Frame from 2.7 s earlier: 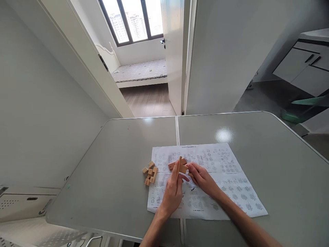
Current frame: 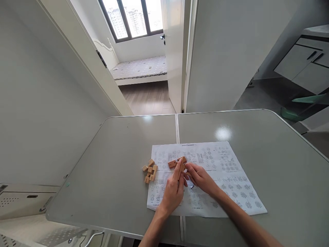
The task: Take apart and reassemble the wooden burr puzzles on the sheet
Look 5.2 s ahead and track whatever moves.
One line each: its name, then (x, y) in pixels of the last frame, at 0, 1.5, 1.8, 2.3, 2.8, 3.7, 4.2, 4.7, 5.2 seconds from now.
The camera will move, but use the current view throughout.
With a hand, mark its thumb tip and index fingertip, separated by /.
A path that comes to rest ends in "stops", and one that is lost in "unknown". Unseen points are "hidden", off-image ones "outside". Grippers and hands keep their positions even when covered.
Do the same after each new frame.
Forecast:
dark wooden slotted slat: (181, 167) (182, 170) (182, 173) (187, 182) (172, 169) (176, 173) stops
dark wooden notched slat: (184, 167) (185, 169) (185, 170) (181, 178) (179, 178) (180, 184) (181, 185) (178, 190) (178, 190)
dark wooden slat with C-shaped cutout: (176, 163) (176, 163) (176, 163) (176, 163) (180, 161) (186, 161) (182, 171) (176, 177) (175, 180)
left hand: (182, 175)/(181, 159) (183, 176)/(182, 163) (183, 178)/(183, 164) (181, 179)/(185, 170) (165, 167)/(175, 166) (167, 167)/(175, 174) (169, 169)/(175, 174) (168, 169)/(176, 177) (170, 168)/(178, 173)
right hand: (186, 165)/(188, 176) (185, 167)/(188, 178) (185, 168)/(188, 179) (187, 173)/(195, 186) (186, 167)/(182, 163) (195, 157)/(195, 168) (189, 164)/(190, 177) (184, 172)/(182, 182) (181, 175)/(180, 176)

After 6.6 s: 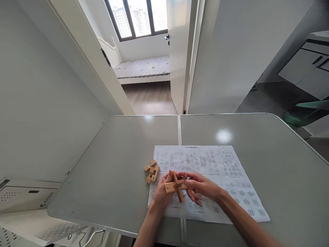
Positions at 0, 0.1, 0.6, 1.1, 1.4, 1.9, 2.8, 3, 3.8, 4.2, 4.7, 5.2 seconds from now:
dark wooden slotted slat: (175, 178) (175, 177) (202, 145) (226, 143) stops
dark wooden notched slat: (180, 195) (177, 197) (208, 152) (225, 150) (225, 153) stops
dark wooden slat with C-shaped cutout: (172, 187) (171, 186) (205, 149) (228, 149) stops
light wooden block marked 1: (150, 176) (150, 176) (150, 176) (150, 176) (150, 176) (149, 177) (177, 192) (180, 194) (178, 193) (181, 202) (180, 209) (180, 213)
light wooden block marked 3: (156, 174) (156, 174) (156, 174) (156, 174) (156, 174) (155, 173) (185, 193) (188, 195) (192, 203) (188, 203) (183, 202) (183, 206)
light wooden block marked 2: (150, 165) (150, 165) (150, 165) (150, 165) (150, 165) (150, 166) (180, 181) (182, 182) stops
left hand: (171, 170)/(179, 177) (171, 170)/(179, 177) (169, 166)/(176, 163) (171, 167)/(177, 168) (178, 177)/(184, 179) (156, 176)/(147, 165) (183, 196)/(177, 182) (186, 202)/(179, 184) (174, 200)/(175, 198) (178, 209)/(178, 206) (178, 215)/(179, 213) (179, 221)/(178, 219)
right hand: (184, 182)/(181, 183) (185, 187)/(181, 190) (206, 156)/(204, 159) (222, 148)/(220, 151) (207, 154)/(208, 156) (204, 156)/(205, 159) (196, 188)/(195, 190) (197, 197)/(192, 188) (195, 207)/(192, 202) (192, 213)/(192, 206) (189, 211)/(190, 207) (187, 212)/(191, 213)

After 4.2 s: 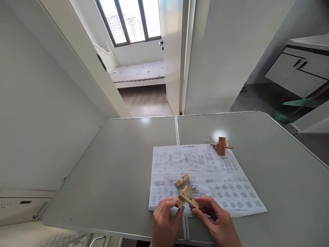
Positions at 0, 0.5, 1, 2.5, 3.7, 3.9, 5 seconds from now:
light wooden block marked 1: (182, 200) (181, 206) (182, 211) (191, 239) (194, 246) (193, 246) (194, 231)
light wooden block marked 3: (189, 200) (184, 200) (184, 203) (190, 223) (189, 229) (190, 231) (188, 214)
left hand: (179, 206)/(179, 204) (180, 212)/(181, 211) (181, 218)/(180, 217) (185, 228)/(189, 212) (184, 227)/(190, 219) (184, 225)/(190, 220) (188, 207)/(192, 208)
right hand: (193, 209)/(193, 203) (191, 207)/(191, 204) (188, 209)/(193, 210) (197, 231)/(201, 225) (199, 224)/(189, 222) (200, 226)/(190, 222) (194, 204)/(185, 206)

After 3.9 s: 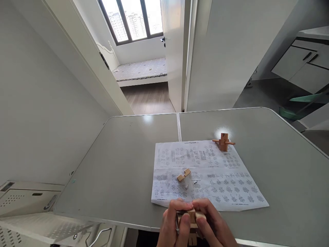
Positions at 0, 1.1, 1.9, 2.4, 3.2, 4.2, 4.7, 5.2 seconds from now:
light wooden block marked 1: (192, 234) (194, 220) (195, 223) (189, 227) (190, 232) (188, 218) (167, 199) (169, 202)
light wooden block marked 3: (190, 220) (189, 205) (190, 208) (187, 210) (188, 214) (185, 206) (165, 191) (166, 193)
left hand: (184, 214)/(191, 210) (188, 198)/(192, 200) (187, 204)/(194, 198) (179, 202)/(189, 204) (180, 204)/(190, 209) (199, 227)/(187, 198) (174, 199)/(164, 185) (177, 204)/(164, 185)
right hand: (200, 215)/(190, 213) (195, 196)/(186, 199) (196, 199)/(190, 198) (194, 205)/(187, 208) (193, 206)/(188, 214) (195, 197)/(186, 198) (186, 185)/(188, 173) (179, 184)/(185, 173)

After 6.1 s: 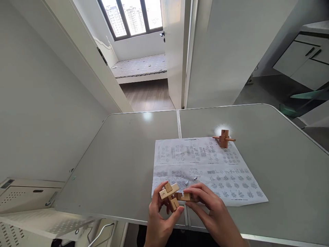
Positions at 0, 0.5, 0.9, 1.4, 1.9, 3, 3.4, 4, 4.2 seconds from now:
light wooden block marked 1: (173, 202) (182, 211) (185, 216) (187, 219) (184, 229) (189, 214) (234, 166) (238, 158) (238, 158)
light wooden block marked 3: (169, 191) (175, 200) (177, 203) (178, 204) (177, 209) (182, 199) (228, 163) (230, 157) (230, 157)
light wooden block marked 2: (185, 197) (187, 202) (188, 208) (188, 206) (184, 214) (191, 201) (233, 161) (234, 155) (234, 155)
left hand: (181, 204)/(168, 183) (187, 217)/(179, 192) (191, 224)/(183, 195) (196, 230)/(184, 196) outside/(184, 202) (192, 224)/(184, 186) (158, 182)/(159, 177) (155, 180)/(157, 178) (155, 179)/(157, 179)
right hand: (187, 201)/(183, 195) (191, 207)/(186, 202) (193, 211)/(187, 206) (195, 208)/(191, 201) (190, 217)/(191, 221) (198, 198)/(200, 227) (233, 166)/(236, 173) (224, 164)/(226, 171) (218, 179)/(219, 185)

